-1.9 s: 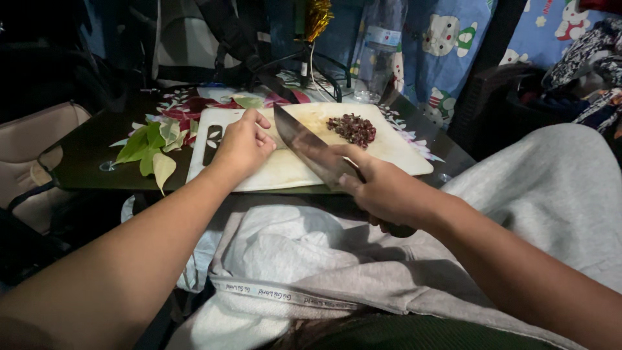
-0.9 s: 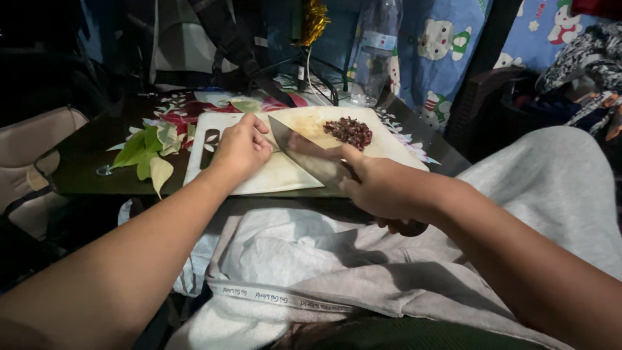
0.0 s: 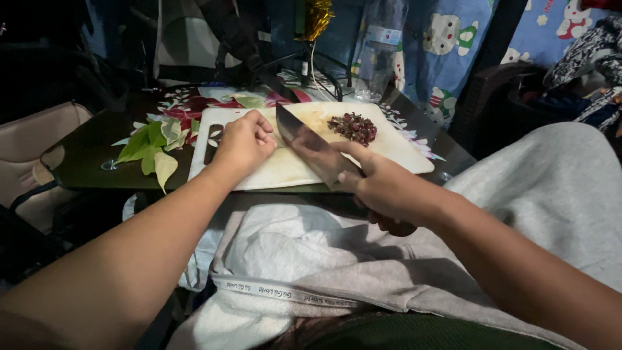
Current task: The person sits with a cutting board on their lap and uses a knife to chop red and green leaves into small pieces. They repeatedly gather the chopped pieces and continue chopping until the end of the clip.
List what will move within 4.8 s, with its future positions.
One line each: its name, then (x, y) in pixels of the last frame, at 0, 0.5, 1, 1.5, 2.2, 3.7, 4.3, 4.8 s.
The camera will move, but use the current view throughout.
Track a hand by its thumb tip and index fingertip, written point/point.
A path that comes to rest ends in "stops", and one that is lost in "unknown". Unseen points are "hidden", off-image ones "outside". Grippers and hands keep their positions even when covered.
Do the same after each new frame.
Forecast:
large kitchen knife: (317, 153) (308, 152) (315, 154) (359, 136) (315, 152) (313, 155) (346, 136) (310, 154)
right hand: (336, 177)/(333, 155) (331, 179)/(322, 151) (345, 179)/(333, 154) (374, 154)/(370, 128) (328, 175)/(324, 151) (335, 178)/(332, 151) (359, 158)/(356, 131) (330, 179)/(327, 162)

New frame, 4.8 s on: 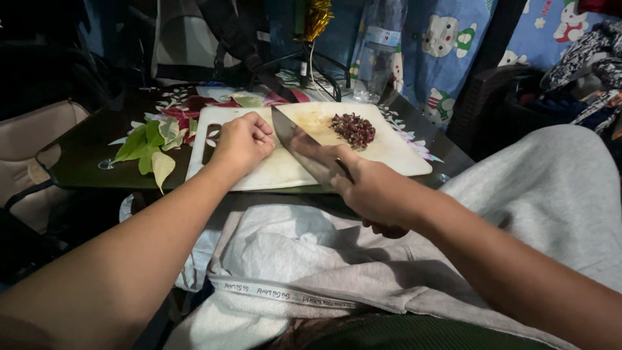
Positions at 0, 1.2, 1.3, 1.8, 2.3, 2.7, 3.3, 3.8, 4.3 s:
large kitchen knife: (311, 154) (353, 142) (357, 141) (312, 155) (302, 150) (310, 155) (352, 143) (316, 150) (308, 152)
left hand: (270, 142)/(265, 135) (270, 143)/(265, 134) (270, 142)/(265, 135) (269, 144)/(264, 135) (269, 144)/(263, 135) (269, 144)/(264, 135) (268, 149)/(265, 137) (267, 154)/(264, 140) (267, 147)/(261, 137)
right hand: (331, 179)/(327, 162) (372, 164)/(362, 138) (380, 165)/(370, 142) (327, 177)/(321, 153) (317, 172)/(297, 142) (337, 179)/(332, 149) (371, 167)/(364, 139) (333, 173)/(330, 144) (326, 176)/(320, 152)

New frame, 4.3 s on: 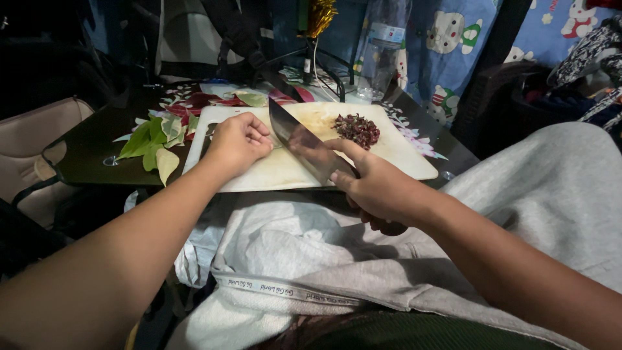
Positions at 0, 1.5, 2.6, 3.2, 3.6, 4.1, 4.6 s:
large kitchen knife: (310, 151) (307, 150) (310, 154) (305, 151) (329, 148) (314, 151) (307, 154)
right hand: (328, 175)/(322, 151) (337, 175)/(328, 152) (330, 180)/(324, 157) (325, 177)/(315, 149) (351, 168)/(340, 141) (340, 179)/(331, 156) (326, 178)/(320, 153)

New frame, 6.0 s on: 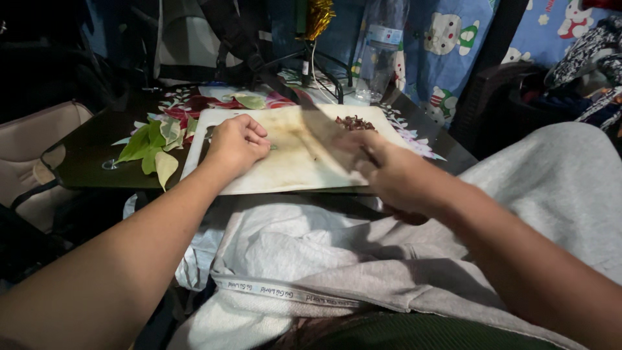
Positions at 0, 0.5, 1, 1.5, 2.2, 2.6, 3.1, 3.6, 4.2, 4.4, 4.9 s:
large kitchen knife: (335, 141) (308, 154) (296, 148) (303, 152) (308, 153) (298, 151) (298, 153) (348, 146) (314, 156) (311, 156) (301, 149)
right hand: (353, 164)/(345, 144) (326, 177)/(319, 156) (315, 173)/(299, 144) (328, 173)/(319, 150) (332, 178)/(326, 156) (331, 178)/(316, 153) (326, 179)/(312, 151) (363, 165)/(353, 143) (331, 177)/(329, 155) (324, 176)/(318, 155) (319, 173)/(310, 145)

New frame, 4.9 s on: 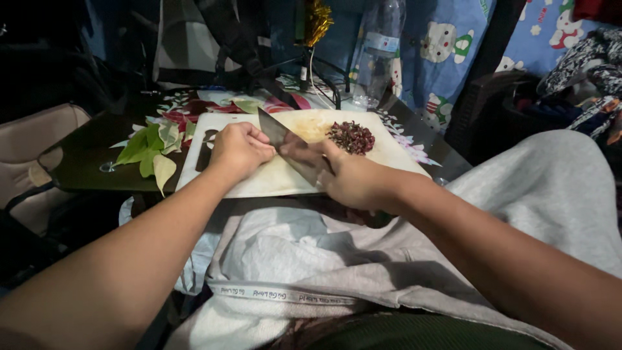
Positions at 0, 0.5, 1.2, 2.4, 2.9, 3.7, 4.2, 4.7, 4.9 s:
large kitchen knife: (299, 154) (322, 155) (311, 159) (310, 160) (357, 143) (297, 157) (325, 153) (326, 154) (351, 143)
left hand: (270, 152)/(264, 144) (271, 153)/(265, 144) (271, 153)/(264, 143) (269, 152)/(264, 144) (268, 152)/(264, 146) (269, 152)/(264, 145) (267, 146)/(263, 141) (247, 139)/(250, 129) (248, 140)/(249, 128)
right hand: (317, 177)/(308, 149) (336, 174)/(326, 149) (329, 180)/(325, 164) (333, 183)/(326, 157) (385, 168)/(375, 146) (317, 180)/(294, 151) (343, 174)/(339, 153) (345, 179)/(342, 155) (368, 167)/(364, 142)

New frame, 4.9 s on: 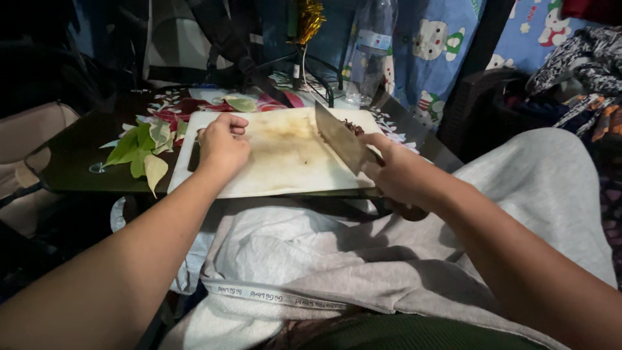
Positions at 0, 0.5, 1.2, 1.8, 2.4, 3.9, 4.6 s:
large kitchen knife: (345, 142) (340, 148) (359, 141) (299, 138) (286, 141) (291, 140) (291, 140)
left hand: (242, 139)/(242, 127) (234, 138)/(229, 113) (235, 138)/(230, 117) (235, 125)/(240, 111) (227, 102)/(229, 92) (233, 114)/(241, 92) (236, 111)/(238, 110)
right hand: (362, 166)/(358, 140) (360, 169)/(354, 146) (377, 163)/(378, 143) (329, 172)/(319, 142) (287, 178)/(273, 173) (290, 179)/(273, 171) (294, 185)/(272, 170)

